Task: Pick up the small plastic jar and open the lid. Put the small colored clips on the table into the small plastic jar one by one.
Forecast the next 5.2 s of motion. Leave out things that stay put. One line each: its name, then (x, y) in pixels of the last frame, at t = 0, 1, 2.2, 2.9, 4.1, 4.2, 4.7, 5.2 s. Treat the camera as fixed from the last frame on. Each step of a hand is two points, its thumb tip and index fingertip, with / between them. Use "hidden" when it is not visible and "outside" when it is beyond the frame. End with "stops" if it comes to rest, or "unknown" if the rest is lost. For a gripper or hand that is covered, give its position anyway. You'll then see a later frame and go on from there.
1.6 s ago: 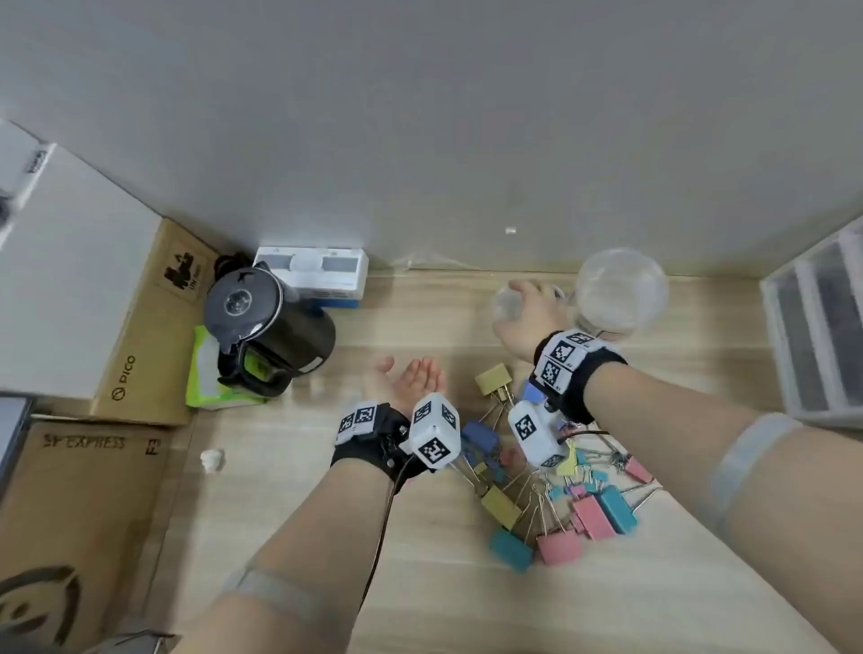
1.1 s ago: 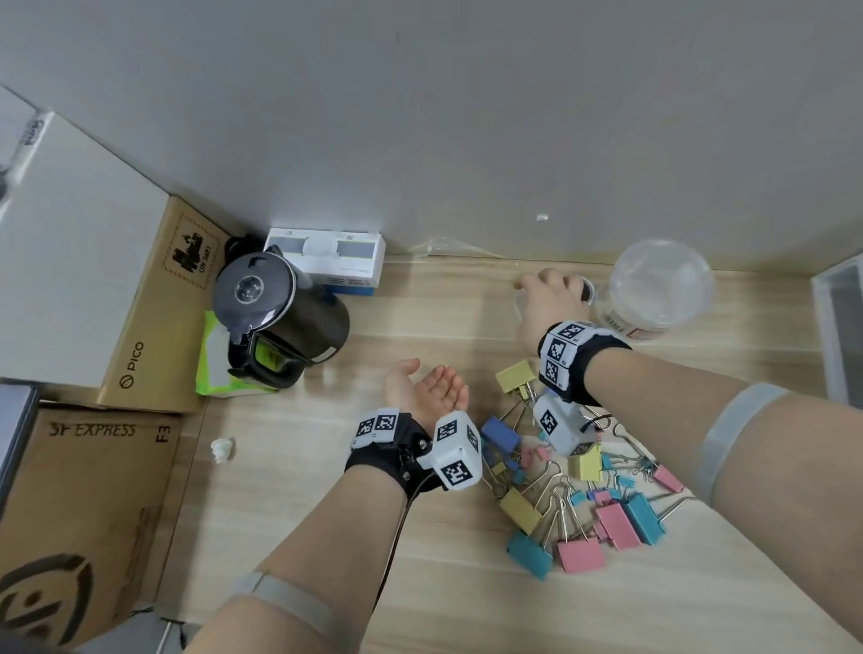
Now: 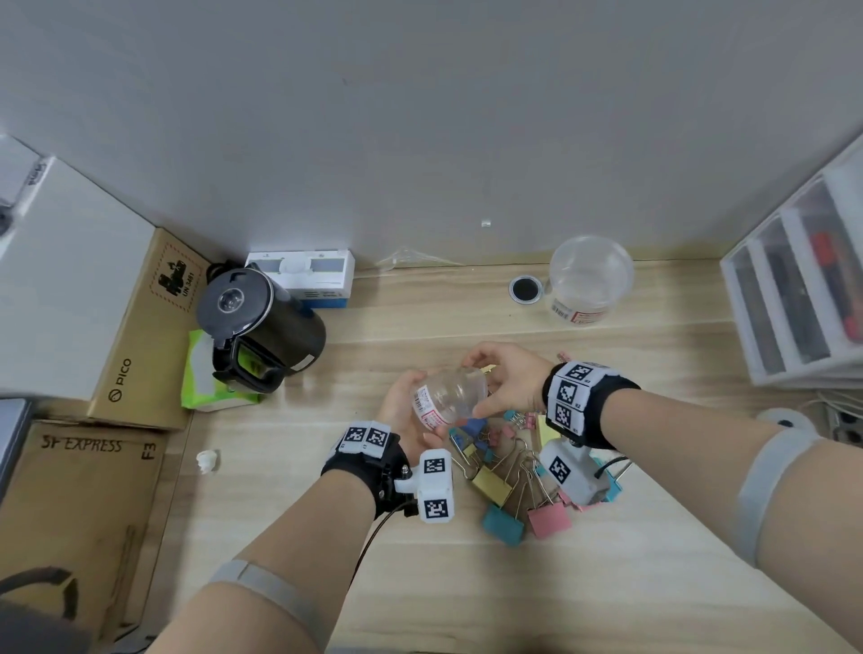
small clear plastic jar: (449, 398) (420, 437) (428, 447) (439, 452) (421, 461) (419, 462) (407, 464) (402, 469)
large blue binder clip: hidden (467, 419) (446, 400) stops
left hand: (434, 380)/(459, 391) (412, 411)/(446, 431) (419, 419)/(446, 442) (426, 425)/(454, 457) (421, 435)/(446, 463) (420, 435)/(444, 461) (404, 442)/(429, 466) (396, 448)/(421, 469)
right hand: (474, 418)/(463, 369) (485, 448)/(481, 411) (482, 439)/(473, 437) (491, 444)/(482, 445) (447, 457)/(427, 439) (440, 453)/(433, 433) (460, 442)/(461, 434) (476, 443)/(456, 432)

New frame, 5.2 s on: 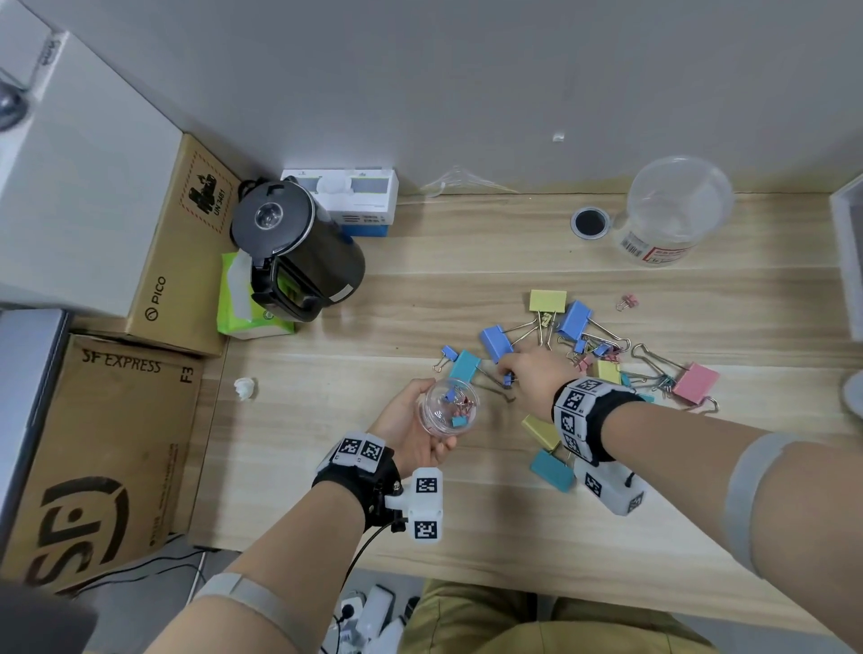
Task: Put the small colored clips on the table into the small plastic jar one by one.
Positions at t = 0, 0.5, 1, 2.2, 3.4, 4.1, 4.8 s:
small clear plastic jar: (448, 407) (453, 401) (462, 400) (479, 400) (517, 383) (531, 387) (525, 396)
large yellow binder clip: (547, 301) (547, 301) (547, 301) (537, 317) (552, 315) stops
left hand: (441, 386)/(468, 408) (448, 378)/(472, 408) (458, 379)/(482, 407) (469, 374)/(501, 400) (506, 360)/(538, 387) (517, 362)/(555, 391) (513, 373)/(546, 402)
right hand: (526, 386)/(503, 374) (497, 368)/(496, 365) (497, 360)/(494, 353) (553, 321)/(548, 325) (611, 315)/(611, 312) (615, 327)/(615, 320) (635, 371)/(603, 351)

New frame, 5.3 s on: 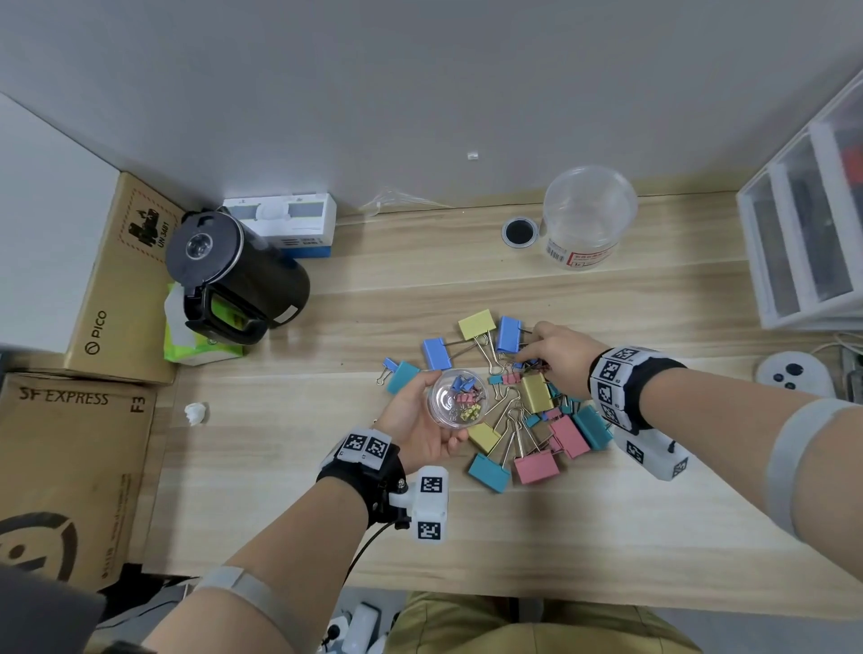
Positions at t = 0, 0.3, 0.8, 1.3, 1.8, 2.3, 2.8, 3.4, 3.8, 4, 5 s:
small clear plastic jar: (460, 399) (461, 397) (459, 394) (459, 392) (462, 394) (463, 395) (466, 392) (457, 398) (440, 403) (437, 408) (432, 414)
large yellow binder clip: (537, 392) (533, 399) (532, 409) stops
left hand: (446, 377)/(479, 398) (448, 374)/(480, 395) (444, 372)/(478, 392) (445, 369)/(477, 391) (450, 373)/(481, 396) (451, 374)/(482, 395) (452, 368)/(485, 399) (451, 375)/(480, 400) (429, 389)/(461, 405) (424, 391)/(456, 408) (418, 394)/(452, 413)
right hand: (556, 368)/(514, 357) (541, 371)/(520, 360) (544, 371)/(511, 357) (539, 380)/(500, 365) (538, 380)/(508, 364) (530, 389)/(527, 368) (507, 376)/(504, 358) (474, 381)/(459, 375) (515, 373)/(525, 367) (496, 382)/(518, 369) (495, 378)/(490, 369)

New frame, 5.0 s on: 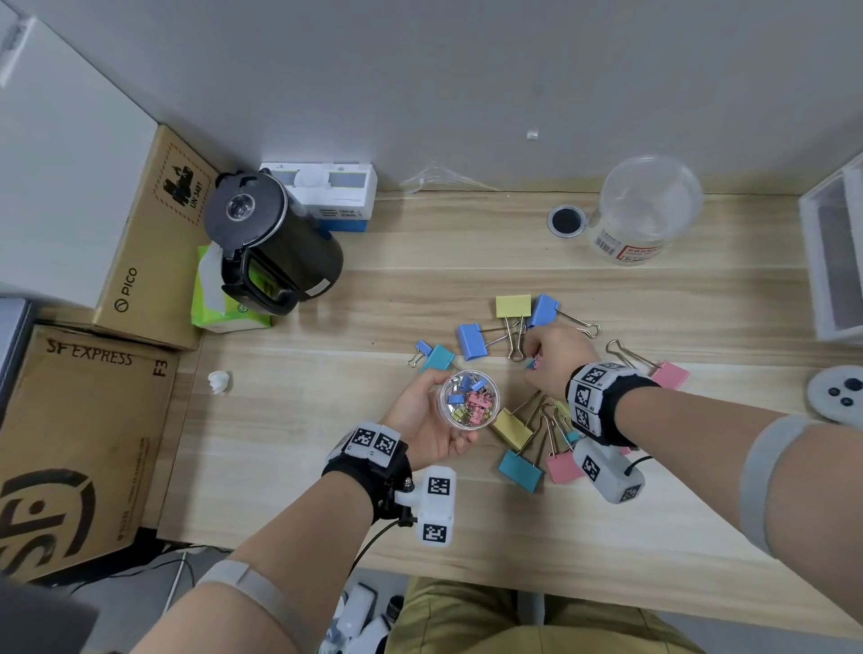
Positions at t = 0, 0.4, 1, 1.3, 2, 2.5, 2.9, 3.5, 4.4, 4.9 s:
small clear plastic jar: (469, 401) (476, 395) (507, 383) (512, 385) (534, 384) (520, 396) (518, 400) (511, 389) (513, 388) (492, 387)
large yellow binder clip: (569, 405) (569, 405) (569, 405) (569, 405) (569, 405) (569, 405) (571, 403) (545, 397) hidden hidden
left hand: (457, 379)/(490, 401) (464, 375)/(498, 400) (499, 360)/(525, 391) (504, 360)/(533, 389) (527, 366)/(556, 394) (511, 382)/(548, 406) (510, 382)/(542, 406) (503, 370)/(534, 393) (506, 369)/(537, 389) (484, 369)/(519, 384)
right hand: (533, 369)/(528, 360) (532, 360)/(528, 354) (513, 359)/(515, 354) (550, 363)/(530, 348) (598, 358)/(582, 330) (621, 392)/(591, 379) (621, 395)/(593, 389) (584, 374)/(570, 368) (560, 369)/(550, 352) (515, 363)/(529, 366)

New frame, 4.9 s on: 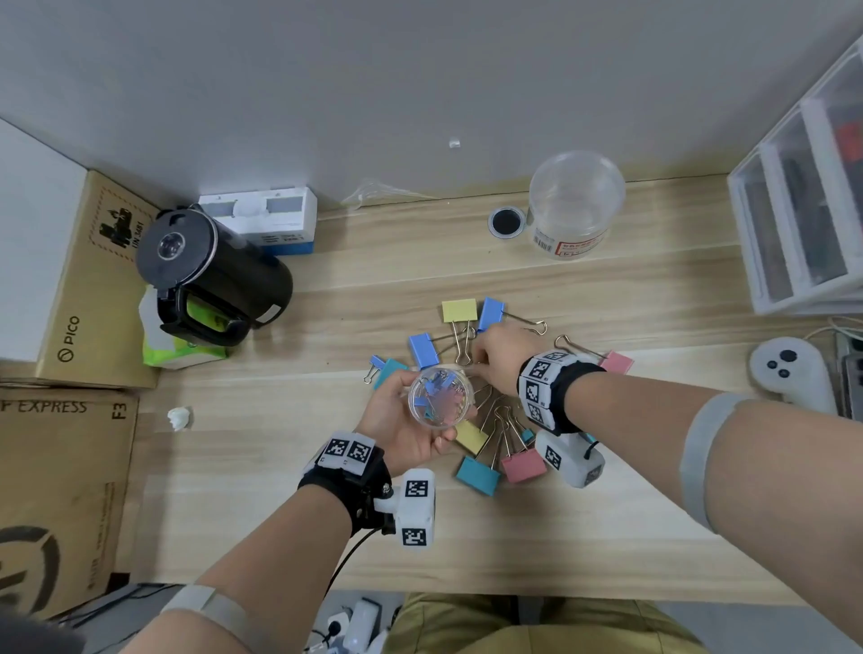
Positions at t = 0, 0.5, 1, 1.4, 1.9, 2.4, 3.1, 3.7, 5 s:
small clear plastic jar: (440, 396) (457, 392) (458, 401) (459, 400) (461, 399) (462, 401) (466, 395) stops
left hand: (429, 379)/(468, 390) (445, 374)/(482, 394) (449, 382)/(482, 399) (448, 382)/(481, 399) (449, 378)/(483, 395) (449, 380)/(485, 399) (462, 372)/(490, 399) (457, 381)/(495, 399) (455, 382)/(492, 399)
right hand: (464, 368)/(479, 370) (541, 376)/(544, 381) (531, 415)/(509, 377) (524, 414)/(517, 384) (534, 399)/(520, 382) (539, 397)/(527, 391) (482, 392)/(482, 377) (523, 345)/(505, 347) (571, 403)/(536, 383)

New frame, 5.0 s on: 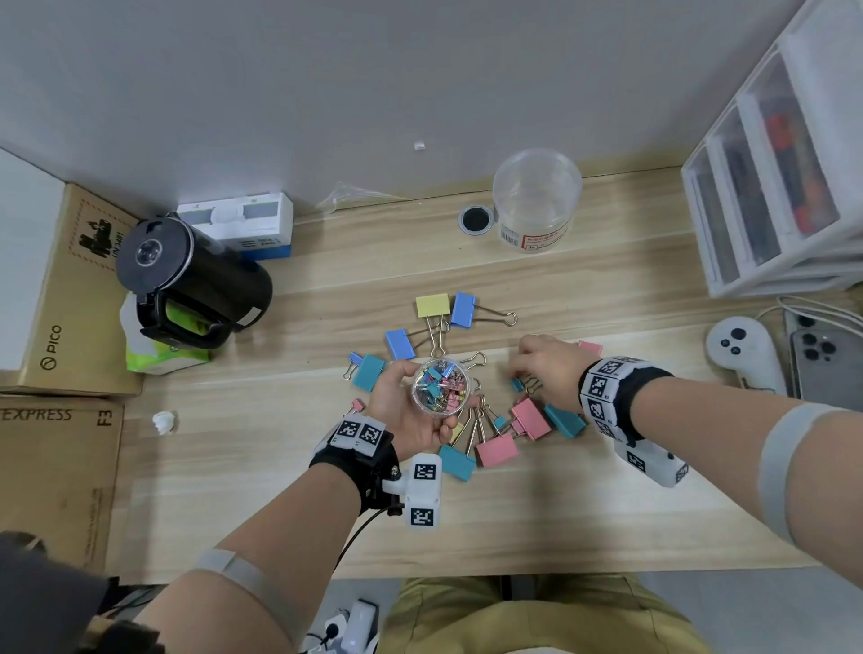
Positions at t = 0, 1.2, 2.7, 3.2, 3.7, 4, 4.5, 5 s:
right hand: (541, 389)/(508, 372) (519, 390)/(495, 363) (519, 383)/(511, 385) (521, 392)/(512, 393) (520, 390)/(512, 393) (514, 397)/(513, 393) (472, 354)/(482, 341) (452, 359)/(435, 359)

